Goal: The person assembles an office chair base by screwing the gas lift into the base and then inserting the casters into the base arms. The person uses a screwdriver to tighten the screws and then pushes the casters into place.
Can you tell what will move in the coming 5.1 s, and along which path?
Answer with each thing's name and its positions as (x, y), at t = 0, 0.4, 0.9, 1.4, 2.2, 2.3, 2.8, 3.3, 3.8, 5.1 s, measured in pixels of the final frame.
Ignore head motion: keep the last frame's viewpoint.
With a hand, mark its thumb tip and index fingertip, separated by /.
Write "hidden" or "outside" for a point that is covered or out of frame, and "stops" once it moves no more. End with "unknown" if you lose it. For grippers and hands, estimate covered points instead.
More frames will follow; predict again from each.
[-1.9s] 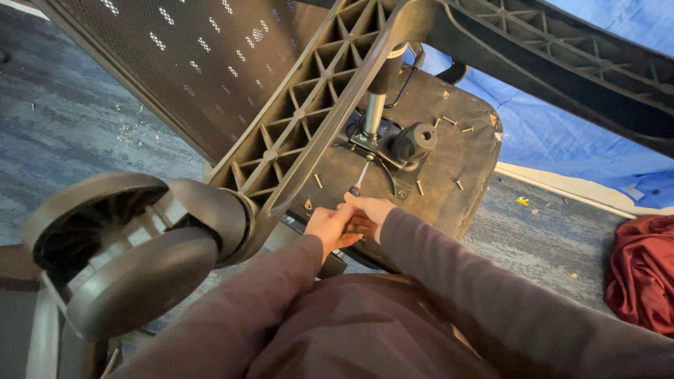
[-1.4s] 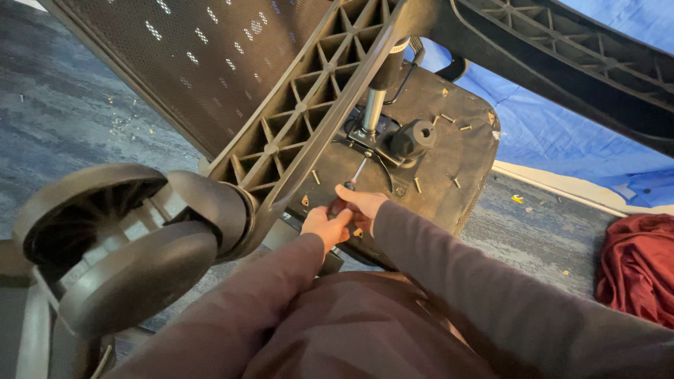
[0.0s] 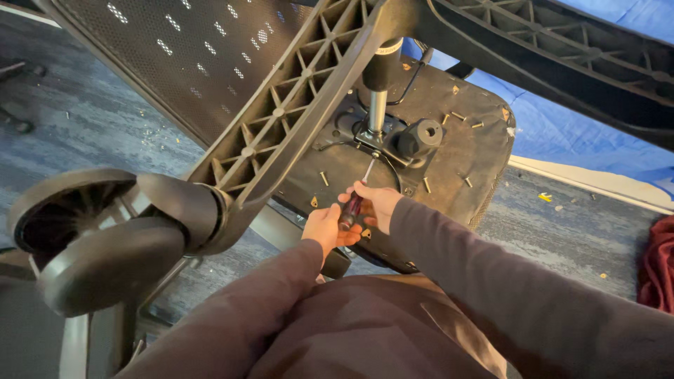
red-handled screwdriver: (357, 193) (356, 194) (358, 202) (382, 200) (357, 191) stops
left hand: (339, 203)/(352, 215) (340, 203)/(351, 214) (360, 227)/(360, 231) (376, 240)/(362, 227) (347, 219)/(340, 213) (342, 211)/(341, 209) (335, 207)/(344, 215) (353, 213)/(354, 212) (346, 214)/(338, 212) (337, 205)/(349, 217)
right hand: (354, 183)/(348, 192) (356, 192)/(355, 195) (347, 213)/(352, 223) (372, 208)/(372, 214) (351, 194)/(350, 202) (352, 193)/(348, 200) (349, 189)/(345, 196) (354, 190)/(355, 201) stops

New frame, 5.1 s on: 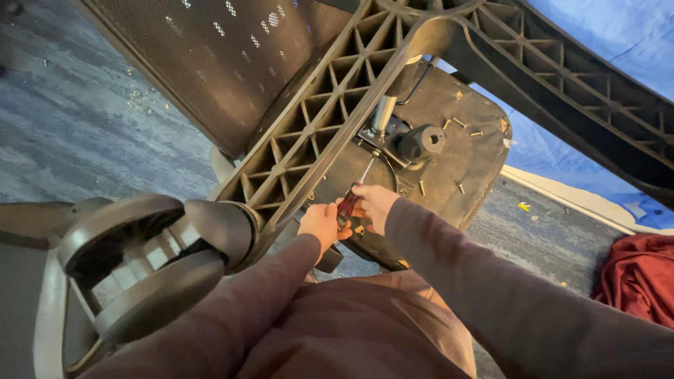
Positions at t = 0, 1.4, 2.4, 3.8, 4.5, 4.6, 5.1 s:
left hand: (338, 201)/(347, 213) (353, 207)/(342, 206) (343, 205)/(334, 210) (347, 207)/(340, 207) (358, 212)/(356, 215) (351, 212)/(348, 212) (350, 213)/(355, 218)

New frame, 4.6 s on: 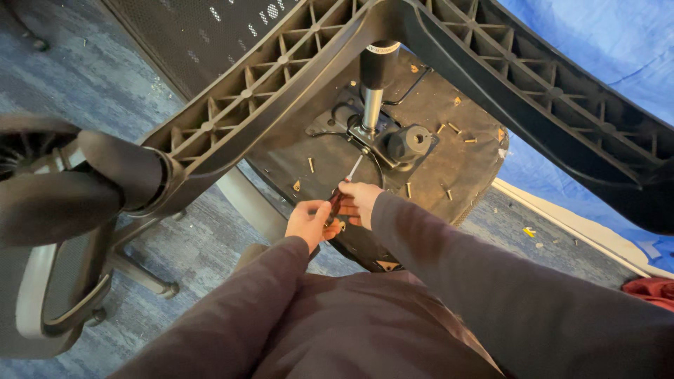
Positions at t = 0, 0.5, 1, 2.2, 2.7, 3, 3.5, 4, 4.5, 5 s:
left hand: (326, 205)/(326, 206) (325, 206)/(332, 213) (342, 210)/(345, 216) (335, 200)/(343, 207) (325, 206)/(331, 212) (327, 202)/(329, 207) (326, 204)/(337, 216) (320, 194)/(336, 203) (334, 197)/(334, 208) (342, 205)/(342, 211)

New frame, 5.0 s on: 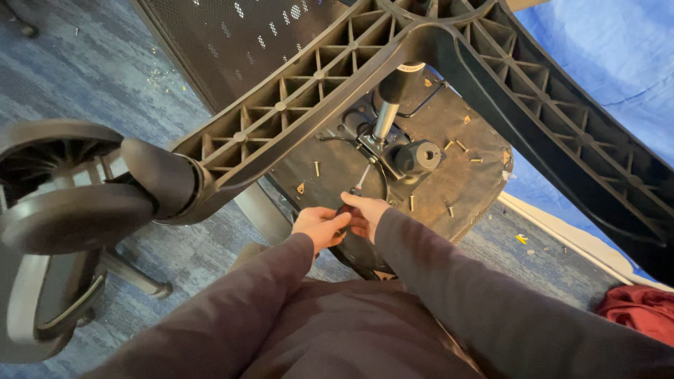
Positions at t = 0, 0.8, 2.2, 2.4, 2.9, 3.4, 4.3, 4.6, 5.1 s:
red-handled screwdriver: (355, 193) (354, 191) (349, 194) (350, 199) (379, 210) (361, 215) (366, 251) (393, 215) (359, 201)
black mesh office chair: (384, 120) (384, 120) (384, 120) (384, 120) (386, 117) (384, 114) (379, 105) (385, 112) (379, 122)
left hand: (347, 214)/(344, 218) (350, 212)/(339, 211) (330, 203)/(343, 218) (332, 209)/(349, 222) (303, 223)/(310, 206) (262, 224)/(275, 209) (282, 244)/(290, 222) (253, 204)/(258, 177) (269, 189)/(274, 163)
right hand: (343, 195)/(344, 205) (343, 192)/(344, 206) (345, 189)/(345, 199) (345, 188)/(345, 196) (371, 211)/(371, 221) (353, 224)/(359, 237) (355, 226)/(356, 242) (384, 215)/(386, 232) (363, 229)/(369, 243)

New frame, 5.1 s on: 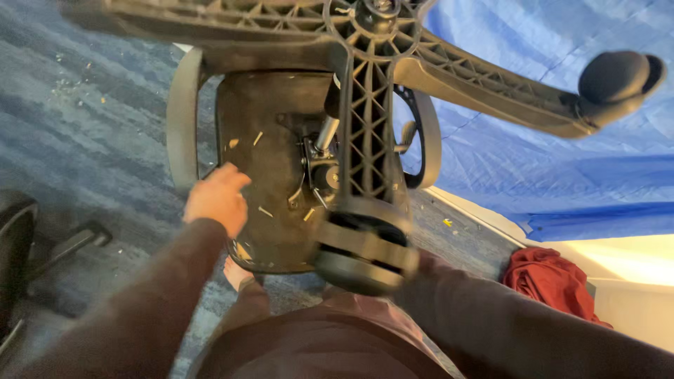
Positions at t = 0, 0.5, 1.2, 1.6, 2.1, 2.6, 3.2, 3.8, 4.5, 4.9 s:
red-handled screwdriver: (321, 202) (334, 219) hidden hidden (370, 196) (383, 159) (384, 151) stops
black mesh office chair: (329, 132) (318, 132) (326, 122) (338, 117) (339, 117) (318, 110) stops
left hand: (238, 202)/(241, 177) (278, 258)/(279, 242) (346, 222)/(357, 233) (347, 179)/(402, 185) (296, 176)/(341, 186) (379, 197)/(368, 174) (382, 182)/(375, 153) (381, 181)/(373, 150) (384, 179)/(374, 149) (387, 183)/(377, 150)
right hand: (329, 226)/(335, 237) (329, 230)/(336, 241) (359, 211)/(365, 208) (348, 225)/(351, 221) (369, 209)/(375, 204) (384, 164)/(391, 155) (385, 152)/(393, 144) stops

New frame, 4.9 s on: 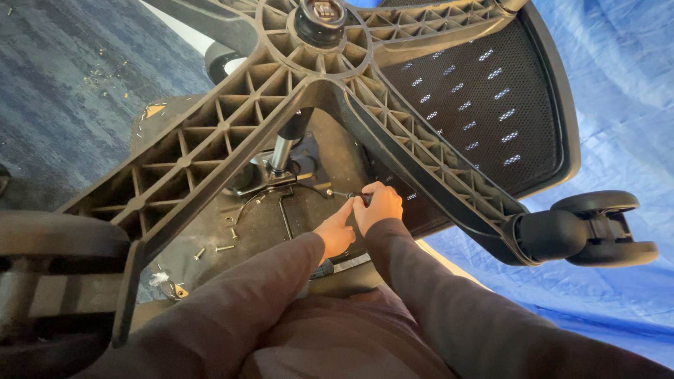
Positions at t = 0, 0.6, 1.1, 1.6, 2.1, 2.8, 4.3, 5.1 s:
red-handled screwdriver: (357, 196) (356, 195) (353, 192) (344, 184) (346, 188) (353, 182) (352, 190) (359, 187)
left hand: (351, 238)/(351, 197) (350, 238)/(348, 201) (346, 238)/(347, 198) (344, 232)/(344, 199) (337, 231)/(340, 207) (326, 227)/(332, 212) (321, 224)/(323, 216) (317, 232)/(319, 222)
right hand: (356, 199)/(366, 192) (355, 198)/(362, 192) (351, 192)/(359, 187) (346, 189)/(347, 179) (348, 186)/(361, 177) (350, 184)/(359, 172) (356, 200)/(353, 188) (360, 190)/(365, 179)

